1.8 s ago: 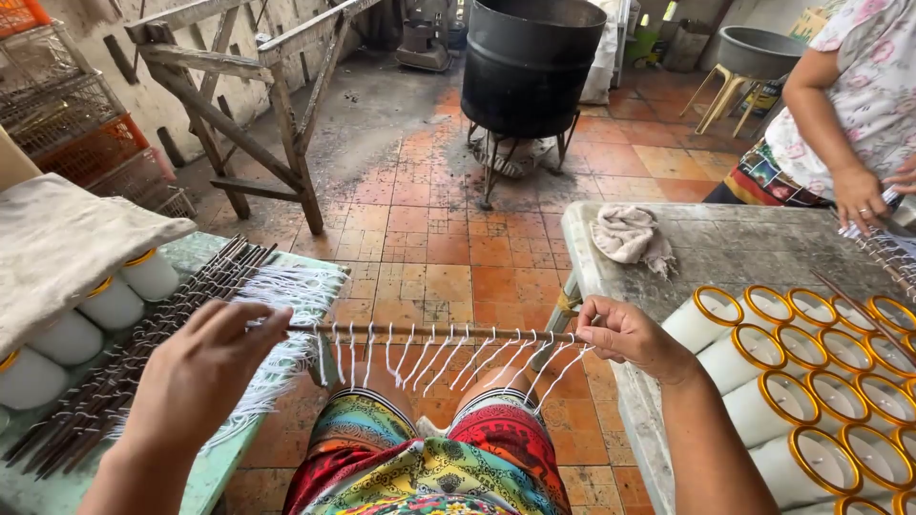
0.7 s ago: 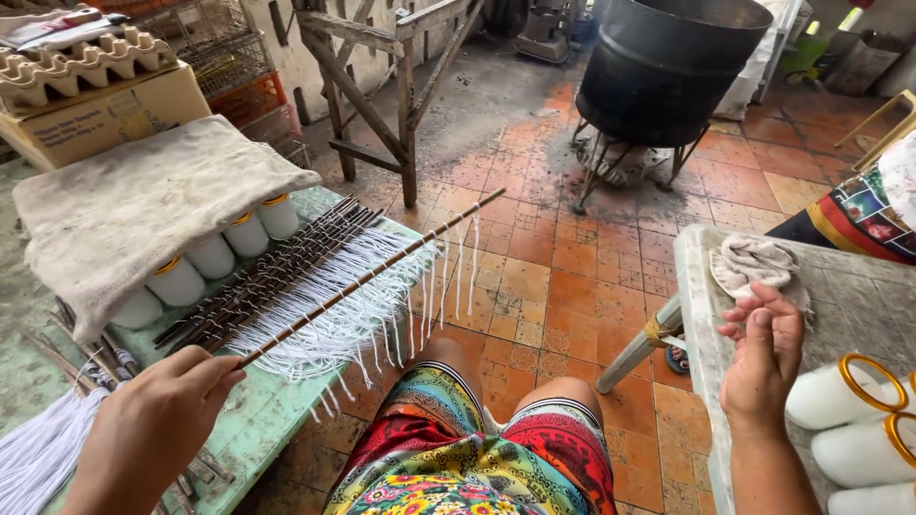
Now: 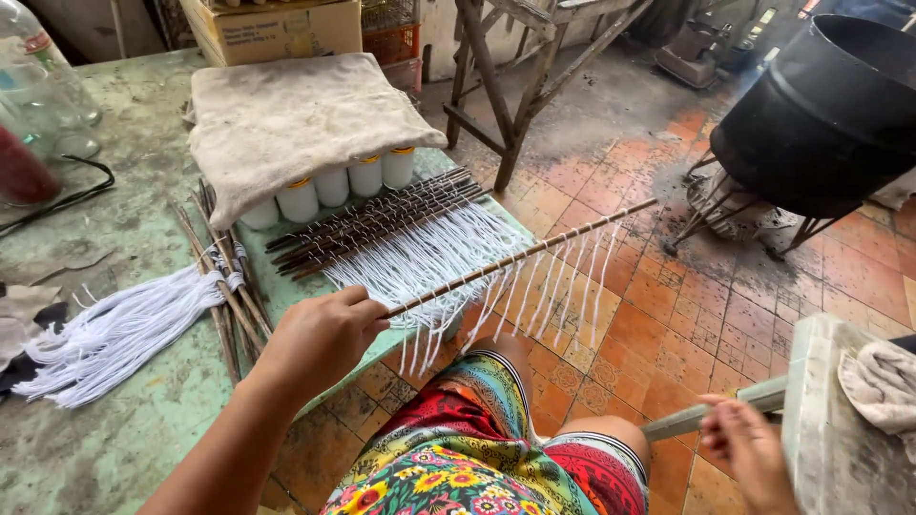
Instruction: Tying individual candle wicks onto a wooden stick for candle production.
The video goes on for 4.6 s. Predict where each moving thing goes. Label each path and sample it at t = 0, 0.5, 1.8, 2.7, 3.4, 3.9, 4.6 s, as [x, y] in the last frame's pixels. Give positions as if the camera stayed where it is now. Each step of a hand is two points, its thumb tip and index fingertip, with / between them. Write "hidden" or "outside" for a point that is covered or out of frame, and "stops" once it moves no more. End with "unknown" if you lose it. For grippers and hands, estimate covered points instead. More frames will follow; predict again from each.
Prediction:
wooden stick with spaced white wicks: [515, 259] [407, 229] [389, 240] hidden hidden hidden hidden
thin wooden wick stick: hidden hidden [240, 305] [282, 247] [650, 277] [647, 287] [657, 285]
bunch of white wicks: [150, 312] [150, 312] [150, 312] [225, 238] [702, 321] [715, 354] [767, 411]
left hand: [383, 324]/[380, 319] [326, 276]/[324, 277] [209, 247]/[211, 257] [277, 241]/[283, 250] [613, 248]/[607, 270] [707, 345]/[705, 346] [730, 414]/[705, 432]
right hand: [726, 407]/[704, 400] [576, 391]/[561, 389] [583, 390]/[566, 390] [562, 362]/[549, 350] [765, 392]/[761, 374] [801, 415]/[795, 399] [782, 422]/[766, 412]

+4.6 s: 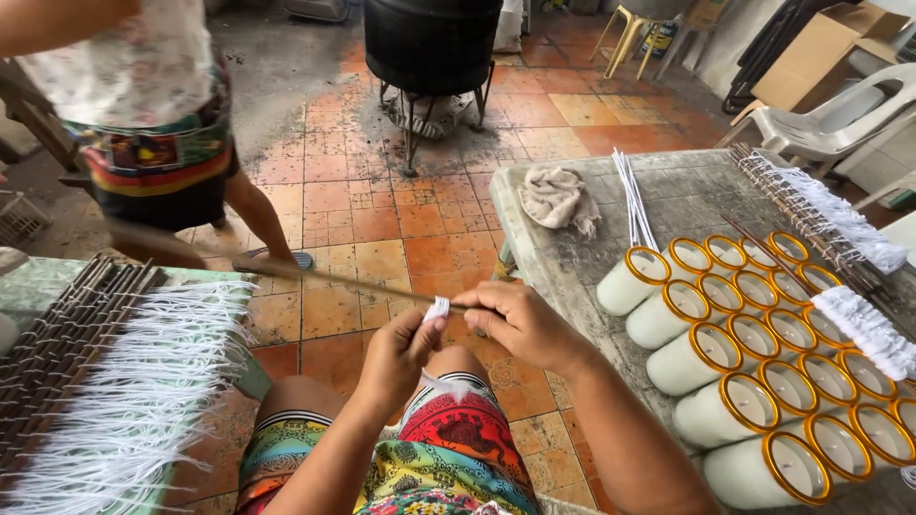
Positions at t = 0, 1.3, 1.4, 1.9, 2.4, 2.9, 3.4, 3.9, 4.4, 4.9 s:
thin wooden wick stick: [308, 272] [299, 157] [284, 175] [336, 250] [336, 250] [354, 221] [339, 235] [317, 229] [303, 215] [330, 246]
bunch of white wicks: [434, 322] [451, 316] [449, 315] [471, 332] [456, 341] [459, 341] [441, 331] [447, 324] [449, 330] [451, 333]
left hand: [445, 321]/[442, 347] [446, 316]/[448, 312] [436, 311]/[440, 310] [271, 265]/[266, 256] [157, 232]/[160, 233] [224, 285]/[220, 269] [405, 305]/[415, 289] [445, 322]/[444, 313] [458, 321]/[447, 310] [261, 241]/[265, 248]
right hand: [462, 309]/[451, 308] [455, 308]/[455, 310] [452, 311]/[453, 313] [477, 308]/[476, 310] [474, 310]/[474, 308] [480, 300]/[490, 312] [450, 316]/[446, 299] [447, 311]/[447, 313] [456, 305]/[455, 308] [462, 309]/[463, 312]

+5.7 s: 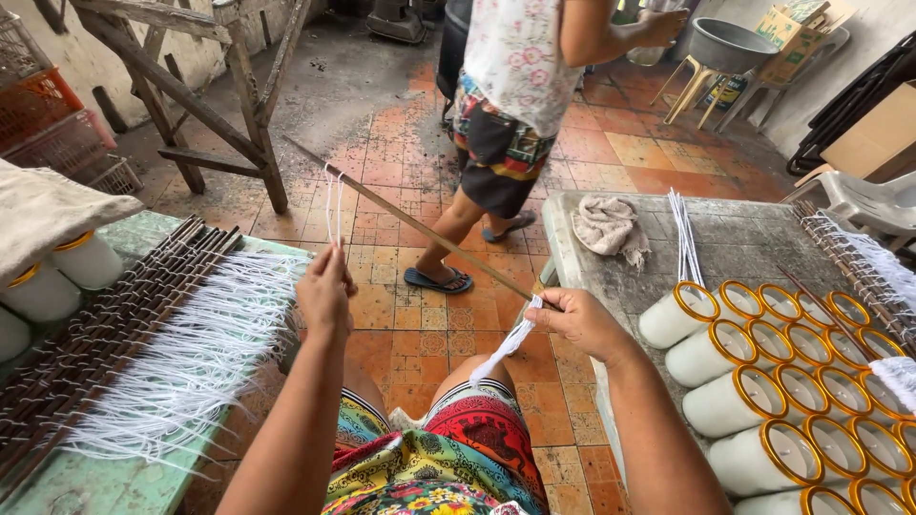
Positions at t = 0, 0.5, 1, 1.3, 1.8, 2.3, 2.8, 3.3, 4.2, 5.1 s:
thin wooden wick stick: [419, 226] [419, 210] [410, 219] [416, 225] [414, 228] [431, 227] [420, 192] [423, 189] [412, 187] [399, 206]
bunch of white wicks: [511, 339] [513, 333] [508, 337] [516, 338] [516, 338] [510, 330] [506, 320] [506, 313] [500, 315] [499, 330]
left hand: [340, 248]/[343, 245] [492, 325]/[493, 314] [483, 293]/[483, 296] [356, 215]/[361, 217] [333, 212]/[332, 214] [449, 325]/[453, 319] [510, 316]/[509, 312] [506, 315]/[502, 310] [492, 309]/[494, 306] [489, 302]/[487, 305]
right hand: [520, 310]/[526, 318] [520, 310]/[517, 310] [515, 314]/[514, 314] [520, 313]/[525, 319] [521, 312]/[526, 317] [521, 316]/[519, 298] [513, 307]/[513, 304] [511, 307]/[511, 303] [511, 307]/[510, 305] [507, 309]/[507, 313]

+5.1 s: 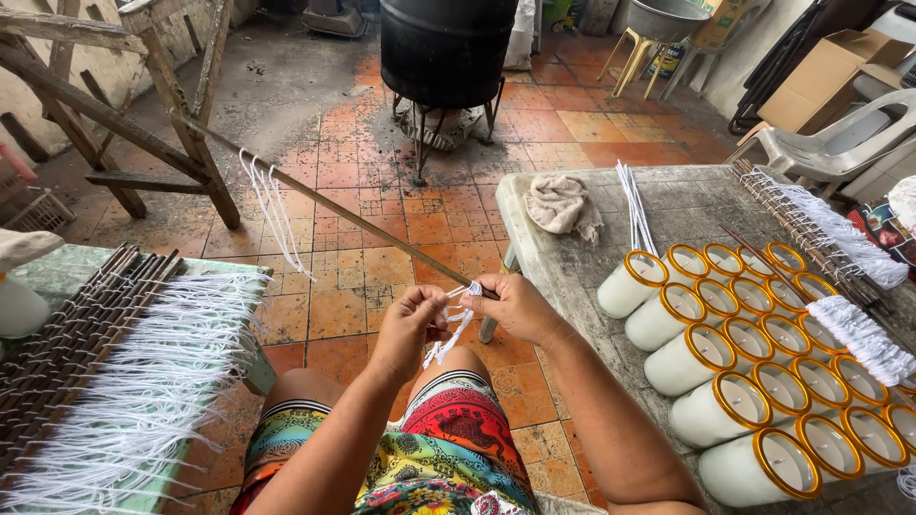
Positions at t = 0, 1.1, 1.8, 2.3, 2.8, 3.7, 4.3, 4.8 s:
thin wooden wick stick: [341, 210] [369, 239] [342, 210] [353, 247] [373, 247] [366, 285] [369, 282] [365, 261]
bunch of white wicks: [459, 323] [478, 336] [444, 318] [470, 321] [480, 332] [482, 336] [491, 333] [482, 336]
left hand: [447, 296]/[445, 300] [344, 307]/[347, 312] [457, 301]/[452, 297] [332, 259]/[336, 264] [344, 292]/[353, 290] [274, 315]/[295, 279] [266, 303]/[288, 262] [340, 292]/[343, 289]
right hand: [464, 301]/[465, 305] [474, 310]/[484, 319] [458, 294]/[462, 291] [477, 303]/[480, 305] [494, 304]/[497, 304] [497, 315]/[493, 315] [499, 312]/[499, 311] [488, 309]/[490, 312]

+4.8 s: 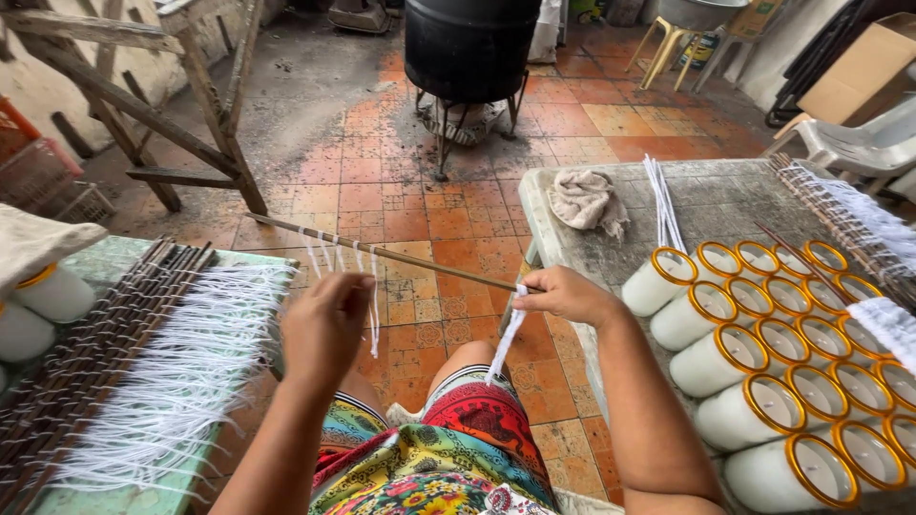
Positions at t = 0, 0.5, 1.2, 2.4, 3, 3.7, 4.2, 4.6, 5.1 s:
thin wooden wick stick: [394, 256] [374, 237] [370, 227] [365, 235] [364, 257] [391, 242] [409, 214] [394, 224] [376, 241]
bunch of white wicks: [508, 332] [488, 327] [486, 324] [487, 329] [482, 339] [500, 328] [504, 321] [491, 319] [486, 334]
left hand: [370, 286]/[373, 283] [489, 320]/[484, 317] [490, 322]/[483, 319] [471, 309]/[468, 311] [455, 292]/[448, 291] [355, 253]/[358, 259] [405, 354]/[406, 355] [493, 317]/[485, 299] [392, 260]/[401, 264]
right hand: [514, 306]/[517, 308] [494, 313]/[495, 310] [486, 310]/[488, 304] [485, 319]/[489, 314] [479, 324]/[483, 321] [497, 315]/[500, 310] [503, 301]/[505, 297] [490, 299]/[488, 300] [489, 309]/[490, 313]

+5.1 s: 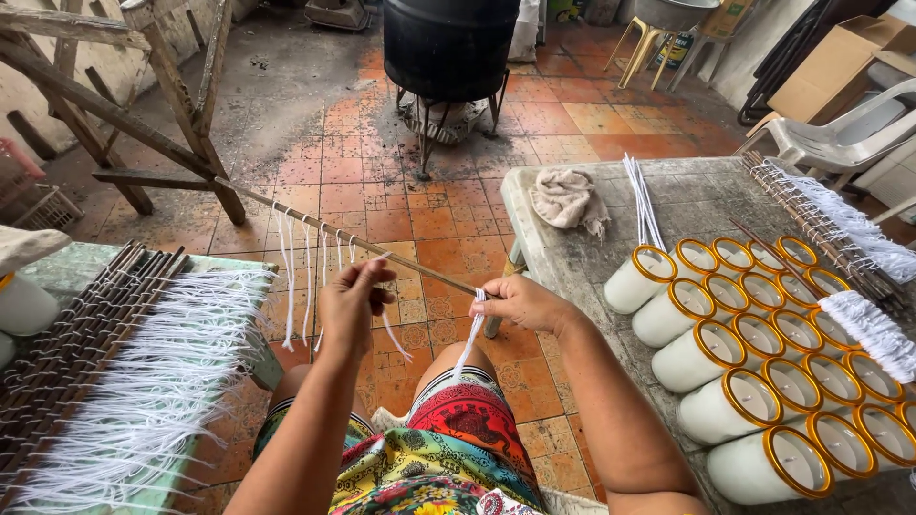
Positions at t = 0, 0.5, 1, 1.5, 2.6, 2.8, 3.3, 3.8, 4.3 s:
thin wooden wick stick: [358, 242] [367, 231] [348, 229] [357, 213] [386, 220] [378, 221] [376, 228] [384, 209] [363, 224]
bunch of white wicks: [471, 333] [472, 319] [469, 314] [469, 321] [478, 313] [472, 307] [476, 322] [478, 322] [463, 321]
left hand: [374, 261]/[384, 265] [375, 311]/[384, 307] [427, 301]/[439, 291] [451, 299]/[452, 299] [441, 316]/[439, 318] [483, 307]/[474, 292] [382, 254]/[386, 254] [381, 360]/[389, 355] [469, 306]/[465, 303]
right hand: [473, 308]/[474, 312] [487, 291]/[485, 288] [480, 282]/[476, 286] [467, 293]/[470, 293] [479, 294]/[482, 296] [472, 295]/[474, 297] [474, 297]/[479, 300] [481, 291]/[481, 296] [465, 300]/[472, 304]

